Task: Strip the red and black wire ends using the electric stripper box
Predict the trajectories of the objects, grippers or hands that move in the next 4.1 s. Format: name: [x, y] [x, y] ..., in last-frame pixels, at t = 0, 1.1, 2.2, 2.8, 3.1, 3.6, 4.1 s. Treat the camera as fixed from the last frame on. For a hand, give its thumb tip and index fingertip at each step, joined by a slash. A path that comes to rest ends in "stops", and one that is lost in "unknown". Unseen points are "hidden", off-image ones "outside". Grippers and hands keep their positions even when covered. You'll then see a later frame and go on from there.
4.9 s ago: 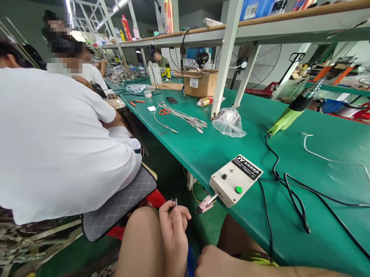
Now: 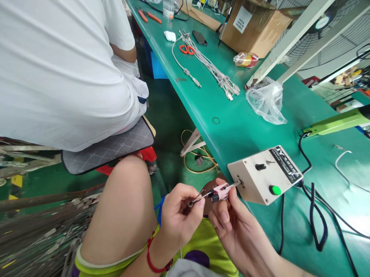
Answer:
cable with colored wire ends: [195, 201] [198, 200] [204, 228] [213, 232] [212, 231] [198, 208] [195, 201]
left hand: [202, 197]/[199, 204] [200, 198]/[200, 202] [205, 222]/[207, 230] [215, 229]/[215, 234] [215, 227]/[214, 234] [200, 206]/[201, 211] [197, 199]/[198, 204]
right hand: [231, 184]/[214, 184] [324, 184]/[316, 228] [213, 221]/[209, 223] [215, 211]/[210, 216] [212, 209]/[209, 216] [228, 185]/[214, 222] [233, 180]/[212, 183]

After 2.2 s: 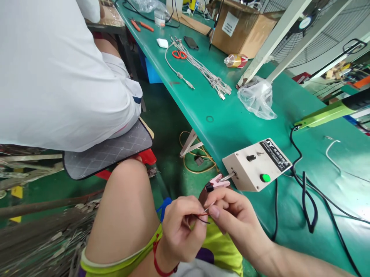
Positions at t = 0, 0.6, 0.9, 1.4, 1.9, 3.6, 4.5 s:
cable with colored wire ends: [201, 215] [209, 218] [208, 217] [195, 200] [193, 194] [190, 201] [193, 211]
left hand: [202, 211]/[204, 217] [212, 216]/[211, 220] [211, 215]/[210, 220] [198, 198]/[198, 202] [195, 192]/[196, 196] [191, 198]/[192, 201] [194, 208]/[195, 208]
right hand: [208, 207]/[205, 211] [209, 198]/[206, 206] [207, 197]/[205, 205] [222, 176]/[211, 211] [226, 171]/[207, 176] [240, 248]/[246, 272] [222, 179]/[205, 214]

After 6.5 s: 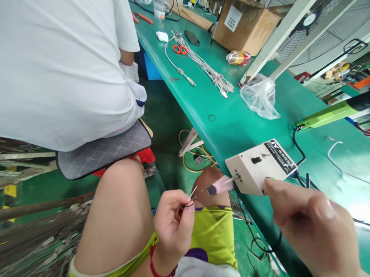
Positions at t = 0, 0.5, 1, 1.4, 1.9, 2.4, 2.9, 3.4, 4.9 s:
cable with colored wire ends: [188, 202] [201, 221] [208, 222] [206, 223] [195, 203] [197, 199] [198, 196] [195, 198] [199, 215]
left hand: [186, 201]/[187, 203] [197, 220]/[199, 224] [207, 228]/[209, 228] [207, 218]/[208, 221] [197, 201]/[198, 204] [200, 196]/[200, 202] [202, 195]/[203, 199] [200, 197]/[201, 199] [199, 213]/[200, 212]
right hand: [309, 193]/[285, 232] [208, 209]/[204, 215] [212, 206]/[210, 214] [223, 185]/[219, 220] [225, 180]/[211, 182] [226, 180]/[211, 179] [225, 178]/[207, 180] [327, 179]/[320, 222] [205, 206]/[203, 212]

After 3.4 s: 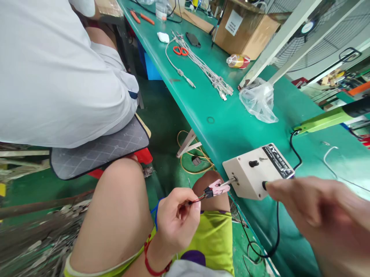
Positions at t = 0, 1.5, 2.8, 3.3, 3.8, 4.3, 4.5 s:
cable with colored wire ends: [192, 202] [195, 219] [204, 217] [194, 209] [191, 198] [194, 199] [194, 199]
left hand: [196, 200]/[198, 203] [195, 217]/[196, 216] [209, 223]/[205, 229] [196, 211]/[199, 218] [196, 197]/[198, 200] [199, 198]/[200, 201] [199, 198]/[201, 202]
right hand: [324, 186]/[317, 230] [201, 211]/[199, 216] [208, 203]/[205, 216] [223, 181]/[210, 198] [225, 182]/[211, 181] [225, 183]/[209, 179] [223, 189]/[211, 209]

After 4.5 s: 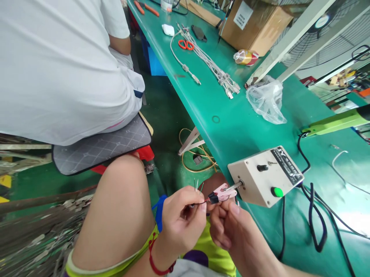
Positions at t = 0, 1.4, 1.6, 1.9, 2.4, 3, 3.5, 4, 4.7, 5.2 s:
cable with colored wire ends: [198, 202] [192, 203] [188, 212] [194, 226] [204, 222] [199, 218] [199, 217] [202, 219] [203, 217] [195, 207]
left hand: [202, 202]/[205, 206] [196, 202]/[199, 209] [192, 208]/[195, 217] [194, 223]/[201, 231] [207, 249]/[209, 243] [201, 232]/[203, 232] [204, 232]/[205, 231] [205, 238]/[205, 237] [205, 233]/[206, 231] [190, 213]/[192, 215]

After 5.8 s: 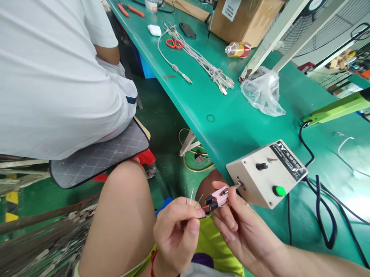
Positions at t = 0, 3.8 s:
right hand: [231, 186]/[213, 186] outside/[176, 270]

